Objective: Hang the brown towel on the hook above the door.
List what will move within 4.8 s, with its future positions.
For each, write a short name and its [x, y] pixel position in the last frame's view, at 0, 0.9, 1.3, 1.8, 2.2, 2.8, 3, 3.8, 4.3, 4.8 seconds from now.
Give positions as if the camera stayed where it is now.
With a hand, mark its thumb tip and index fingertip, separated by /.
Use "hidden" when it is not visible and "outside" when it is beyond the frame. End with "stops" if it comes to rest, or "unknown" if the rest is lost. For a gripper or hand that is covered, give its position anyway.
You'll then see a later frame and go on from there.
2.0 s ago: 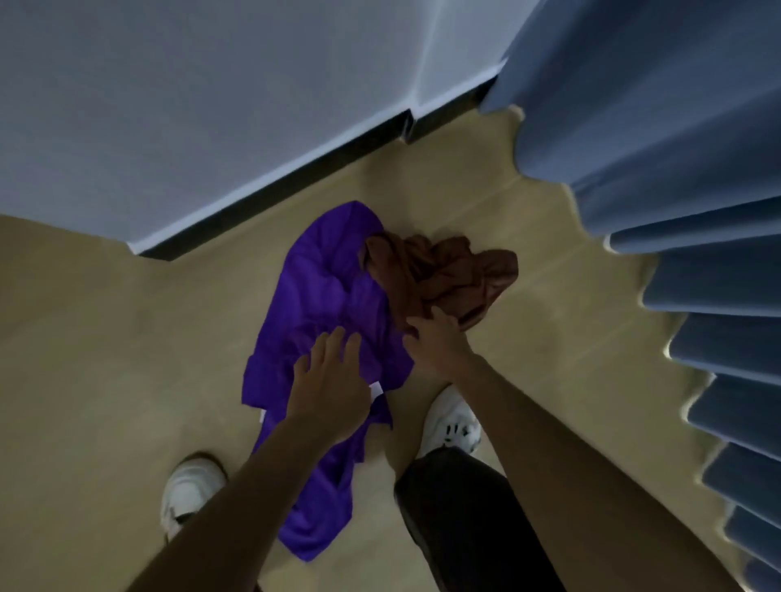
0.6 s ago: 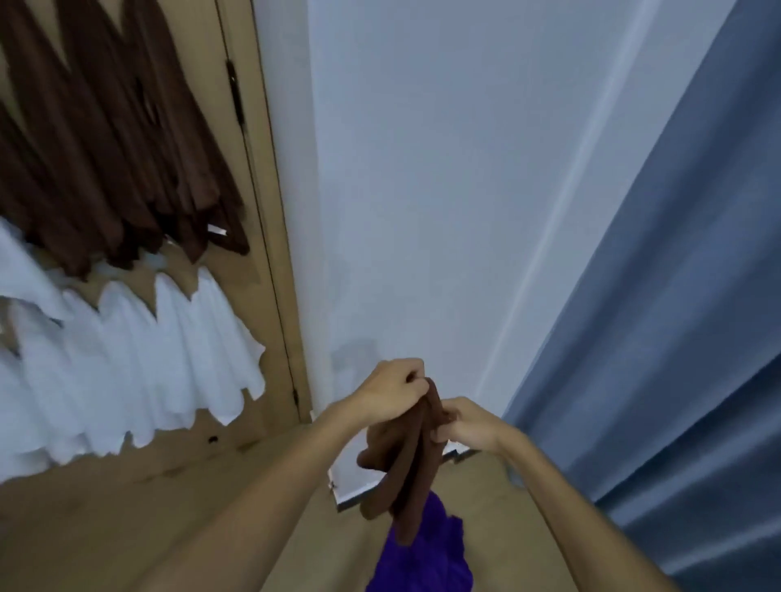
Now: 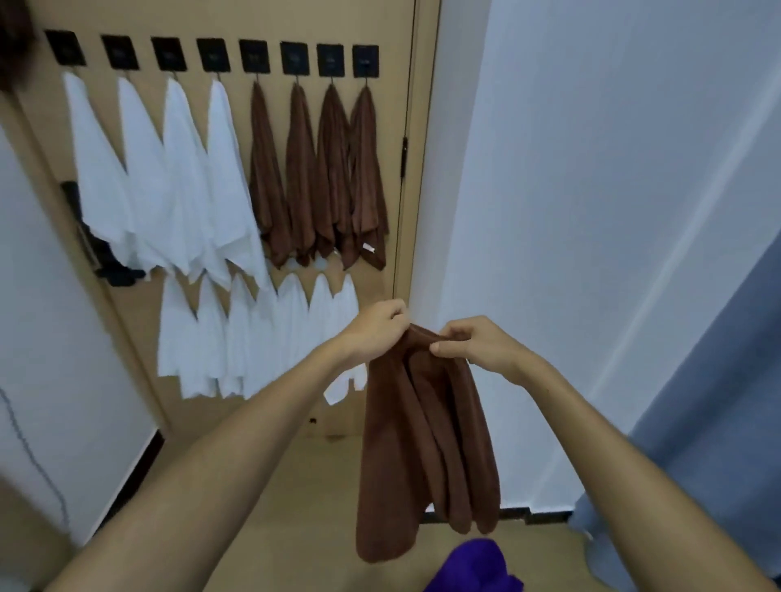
brown towel: [425, 439] [63, 262] [79, 156] [86, 51] outside outside outside outside stops
left hand: [402, 316]/[404, 329] [47, 201]/[48, 204] [43, 95]/[48, 100] outside outside outside outside [64, 52]/[70, 45] [106, 102]/[115, 92] [196, 138]/[211, 122]
right hand: [431, 346]/[437, 353] [90, 206]/[80, 210] [99, 104]/[87, 105] outside outside outside outside [84, 42]/[79, 33] [134, 101]/[150, 99] [242, 150]/[269, 144]

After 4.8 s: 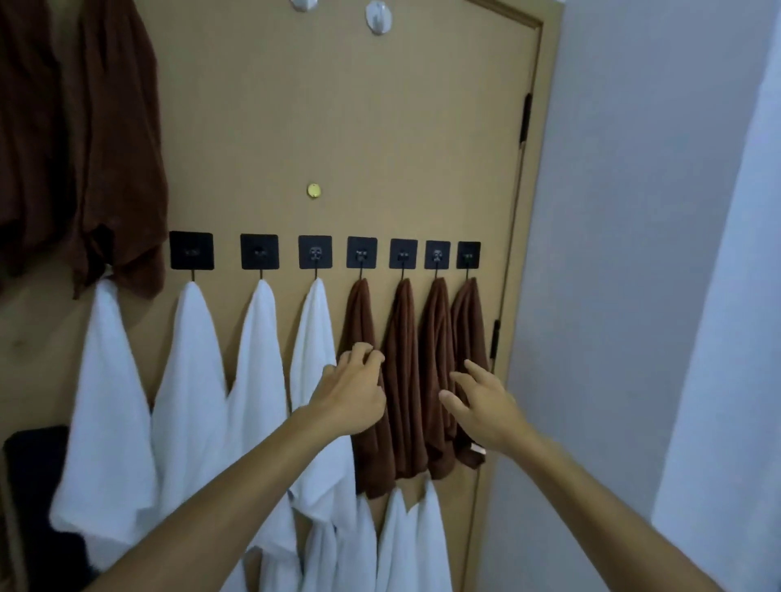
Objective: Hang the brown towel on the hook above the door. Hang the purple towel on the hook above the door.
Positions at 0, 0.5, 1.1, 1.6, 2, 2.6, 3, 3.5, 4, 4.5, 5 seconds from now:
left hand: [378, 380]/[382, 350] [597, 452]/[582, 409] outside outside outside outside outside outside outside outside outside
right hand: [442, 389]/[451, 369] [683, 478]/[662, 439] outside outside outside outside outside outside outside outside outside

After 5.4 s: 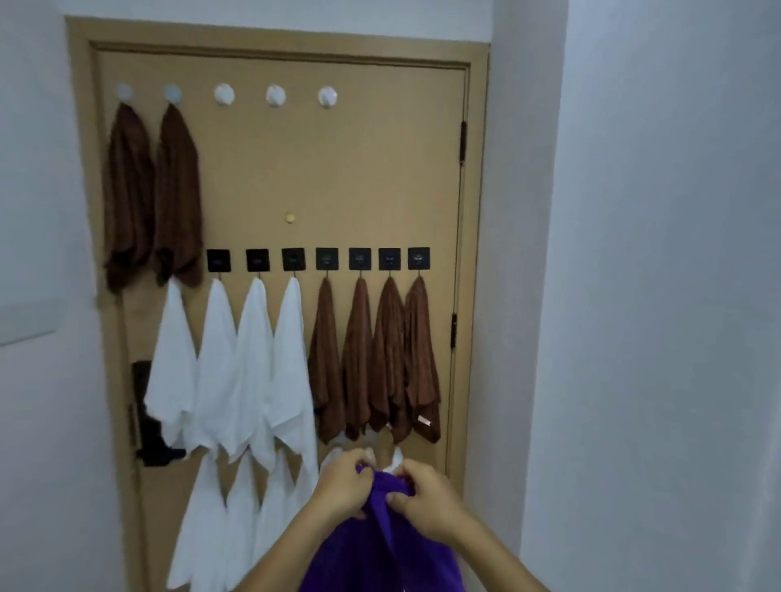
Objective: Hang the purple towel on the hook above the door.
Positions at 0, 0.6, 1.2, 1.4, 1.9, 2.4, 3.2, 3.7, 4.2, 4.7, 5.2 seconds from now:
purple towel: [381, 549] [196, 520] [209, 399] [220, 354] [219, 292] [221, 237] [251, 177] [247, 179] [237, 186] [237, 199] [225, 196]
left hand: [363, 466]/[376, 465] [205, 406]/[212, 412] [204, 315]/[203, 320] [207, 276]/[210, 281] [214, 218]/[209, 219] [208, 169]/[207, 165] [214, 95]/[220, 81] [215, 106]/[221, 97] [223, 113]/[223, 91] [220, 140]/[220, 115] [214, 201]/[218, 174]
right hand: [388, 494]/[389, 488] [232, 410]/[225, 405] [242, 311]/[246, 313] [240, 278]/[248, 282] [233, 216]/[234, 218] [251, 166]/[241, 166] [250, 101]/[246, 93] [252, 112]/[239, 103] [233, 125]/[234, 117] [229, 149]/[227, 126] [228, 204]/[228, 178]

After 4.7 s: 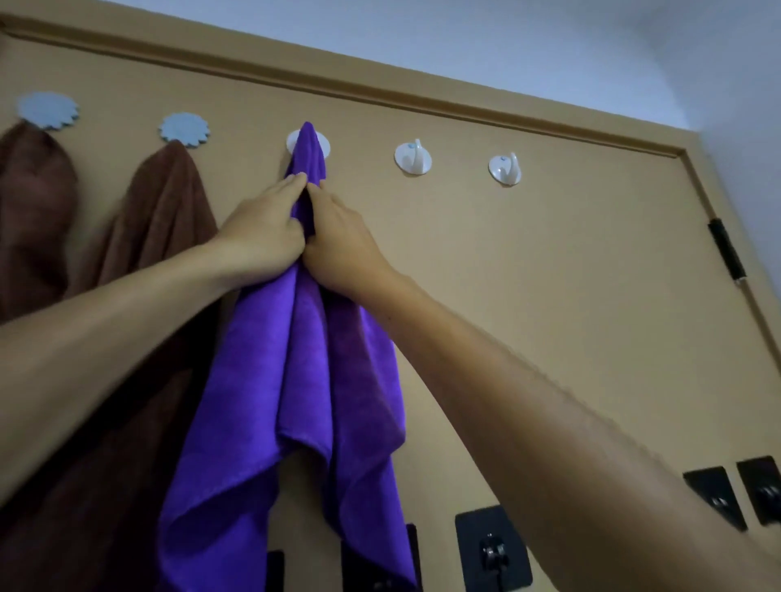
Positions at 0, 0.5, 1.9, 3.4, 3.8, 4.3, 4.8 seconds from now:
left hand: [288, 217]/[298, 163] [263, 378]/[285, 293] unknown
right hand: [310, 238]/[308, 190] [317, 384]/[311, 305] unknown

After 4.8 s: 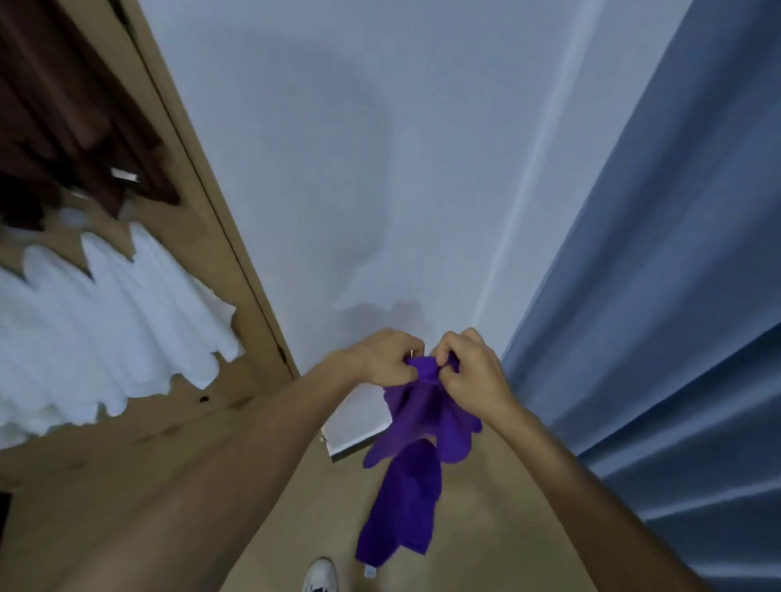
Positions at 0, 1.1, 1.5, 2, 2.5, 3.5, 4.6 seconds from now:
purple towel: [423, 413] outside outside outside outside hidden hidden
left hand: [410, 370]/[409, 370] outside outside outside outside unknown
right hand: [451, 369]/[439, 368] outside outside outside outside unknown

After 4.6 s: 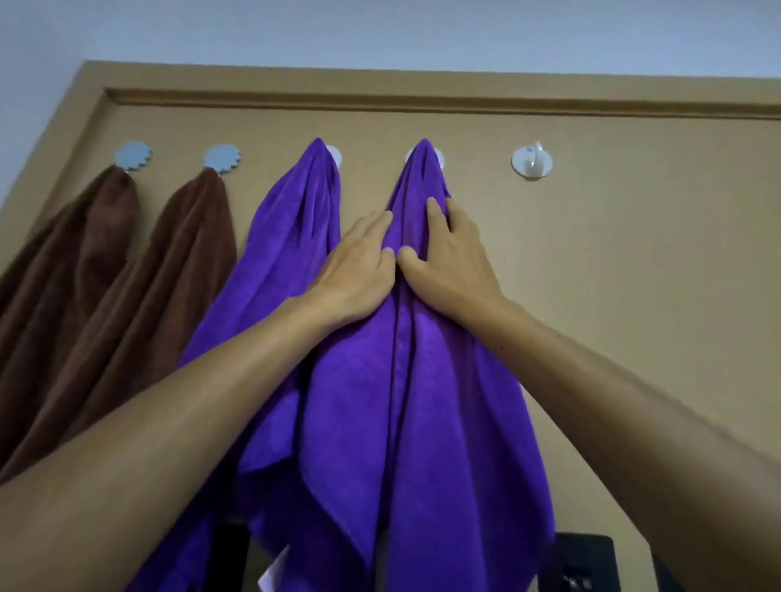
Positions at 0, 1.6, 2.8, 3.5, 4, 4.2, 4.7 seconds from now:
purple towel: [421, 391] outside hidden hidden hidden hidden hidden

